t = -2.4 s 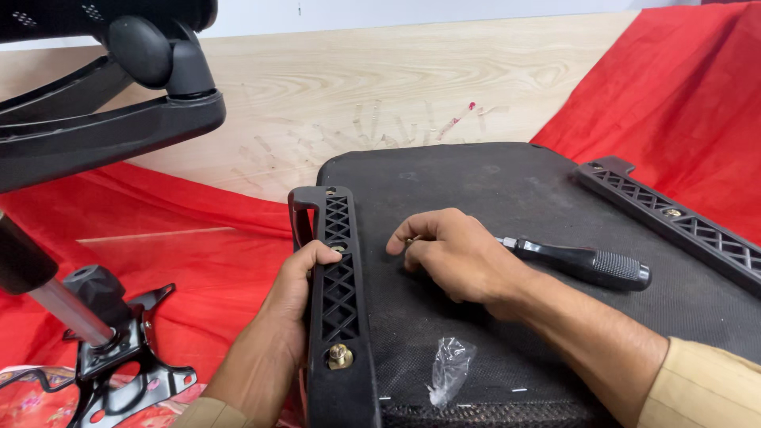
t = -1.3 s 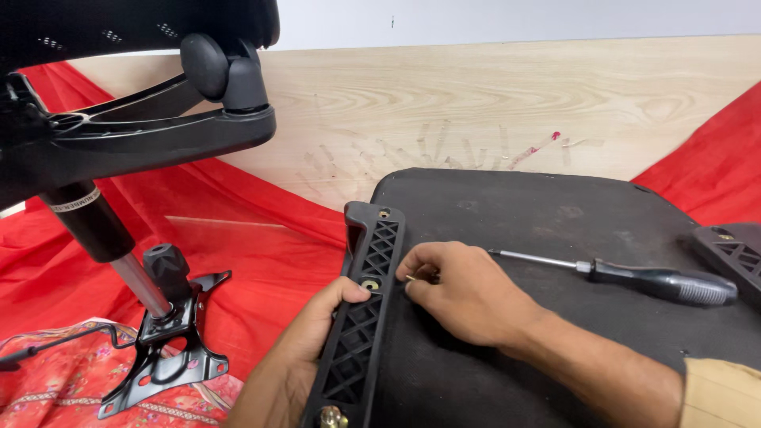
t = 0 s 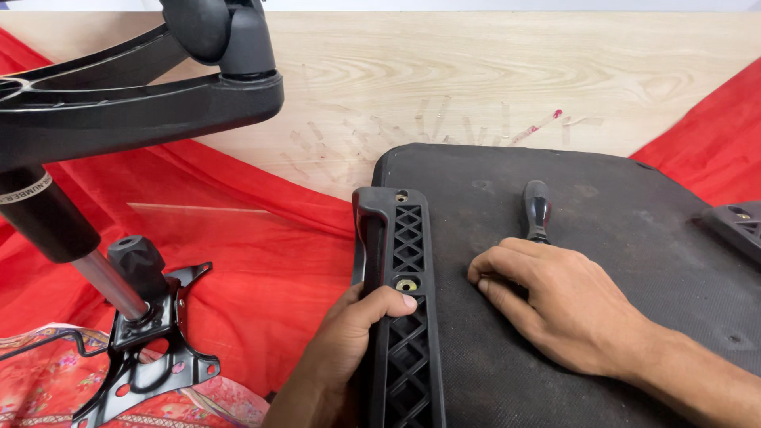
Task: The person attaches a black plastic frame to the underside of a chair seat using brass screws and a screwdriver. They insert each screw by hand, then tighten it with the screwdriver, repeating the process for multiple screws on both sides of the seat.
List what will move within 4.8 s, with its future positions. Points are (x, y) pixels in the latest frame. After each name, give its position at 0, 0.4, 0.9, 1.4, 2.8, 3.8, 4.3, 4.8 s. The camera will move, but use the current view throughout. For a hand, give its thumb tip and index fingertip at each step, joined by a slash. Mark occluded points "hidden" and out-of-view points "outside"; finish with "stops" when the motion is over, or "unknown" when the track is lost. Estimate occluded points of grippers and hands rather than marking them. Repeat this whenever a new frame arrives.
brass screw: hidden hidden (435, 275) (447, 286) (405, 289) stops
right hand: (483, 288)/(476, 277) (487, 289)/(480, 279) (443, 263)/(441, 266) (460, 294)/(444, 276) (418, 292)/(411, 281) (409, 285)/(399, 277) (406, 287)/(404, 274) (407, 262)/(419, 281)

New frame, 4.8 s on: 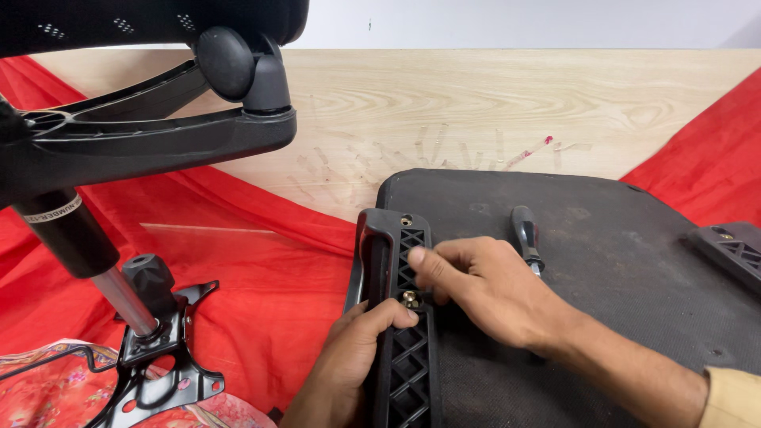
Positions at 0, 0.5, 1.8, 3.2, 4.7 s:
brass screw: hidden hidden hidden (491, 274) (407, 218)
right hand: (411, 275)/(421, 294) (408, 289)/(410, 286) (402, 285)/(414, 288) (497, 279)/(487, 277) (410, 212)/(409, 208)

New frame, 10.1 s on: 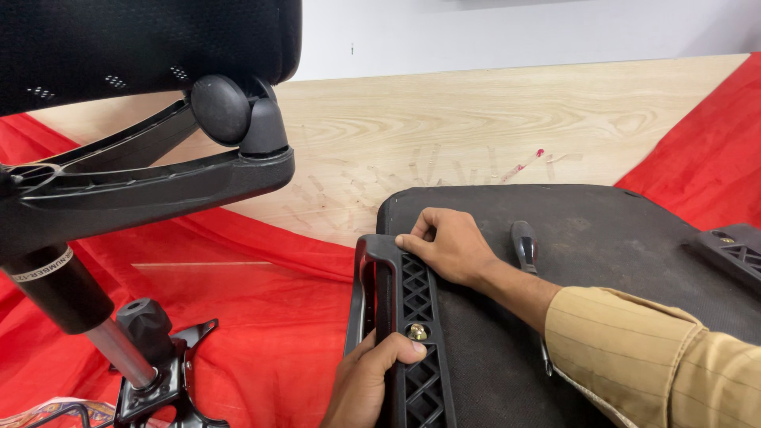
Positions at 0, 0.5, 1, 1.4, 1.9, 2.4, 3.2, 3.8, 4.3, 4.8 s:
black-handled screwdriver: (530, 283) (530, 283) (530, 283) (530, 283) (542, 282) (439, 144) (430, 146) (430, 153) (430, 156) (421, 150)
left hand: (414, 343)/(419, 340) (416, 343)/(420, 340) (412, 343)/(418, 338) (421, 327)/(421, 335) (403, 305)/(409, 327) (378, 243)/(383, 215) (403, 236)/(404, 225) (402, 234)/(406, 223) (400, 233)/(403, 222) (413, 252)/(403, 226)
right hand: (402, 241)/(420, 245) (401, 242)/(415, 242) (410, 241)/(402, 236) (480, 226)/(483, 214) (512, 252)/(517, 225) (422, 125)/(449, 35) (407, 138)/(428, 54) (415, 138)/(430, 59) (413, 141)/(433, 60) (409, 79)/(408, 57)

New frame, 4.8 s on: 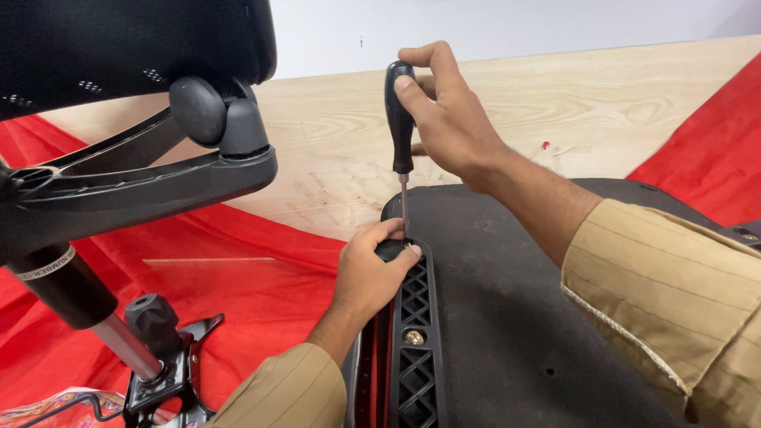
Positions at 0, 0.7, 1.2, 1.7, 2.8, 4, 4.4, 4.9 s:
black-handled screwdriver: (402, 152) (402, 153) (423, 159) (407, 155) (409, 160) (406, 155) (405, 156) (397, 158)
left hand: (414, 251)/(405, 225) (416, 238)/(412, 229) (418, 240)/(413, 233) (415, 241)/(413, 238) (424, 279)/(428, 297) (419, 282)/(417, 297) stops
right hand: (402, 78)/(402, 55) (385, 95)/(366, 72) (404, 90)/(389, 61) (391, 94)/(383, 67) (408, 91)/(401, 73) (400, 85)/(395, 58) (373, 109)/(385, 69) (370, 100)/(371, 69)

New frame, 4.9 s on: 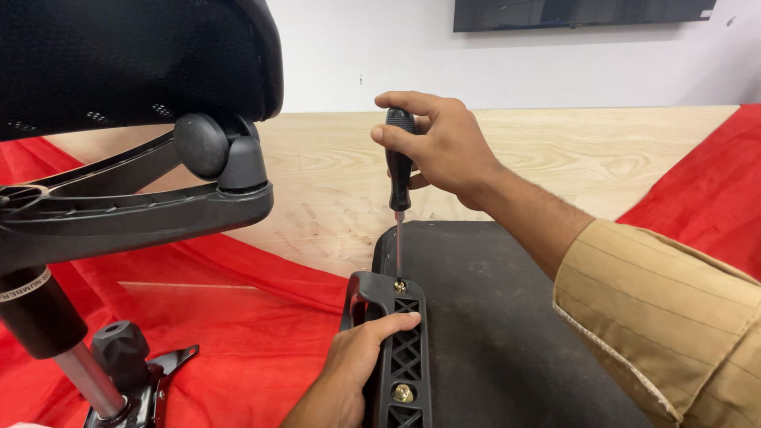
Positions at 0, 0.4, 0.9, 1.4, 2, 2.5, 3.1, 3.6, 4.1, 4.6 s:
black-handled screwdriver: (400, 193) (419, 192) (407, 191) (409, 194) (401, 194) (402, 194) (403, 194) (397, 193) (406, 193) (407, 194)
left hand: (413, 319)/(408, 336) (411, 318)/(411, 334) (412, 306)/(421, 324) (413, 309)/(421, 322) (412, 313)/(420, 327) stops
right hand: (377, 133)/(379, 103) (417, 134)/(417, 110) (407, 131)/(395, 99) (380, 140)/(397, 113) (373, 132)/(388, 110) (378, 133)/(390, 108) (391, 130)/(386, 105) (396, 121)/(373, 104) (375, 140)/(399, 114) (390, 133)/(394, 106)

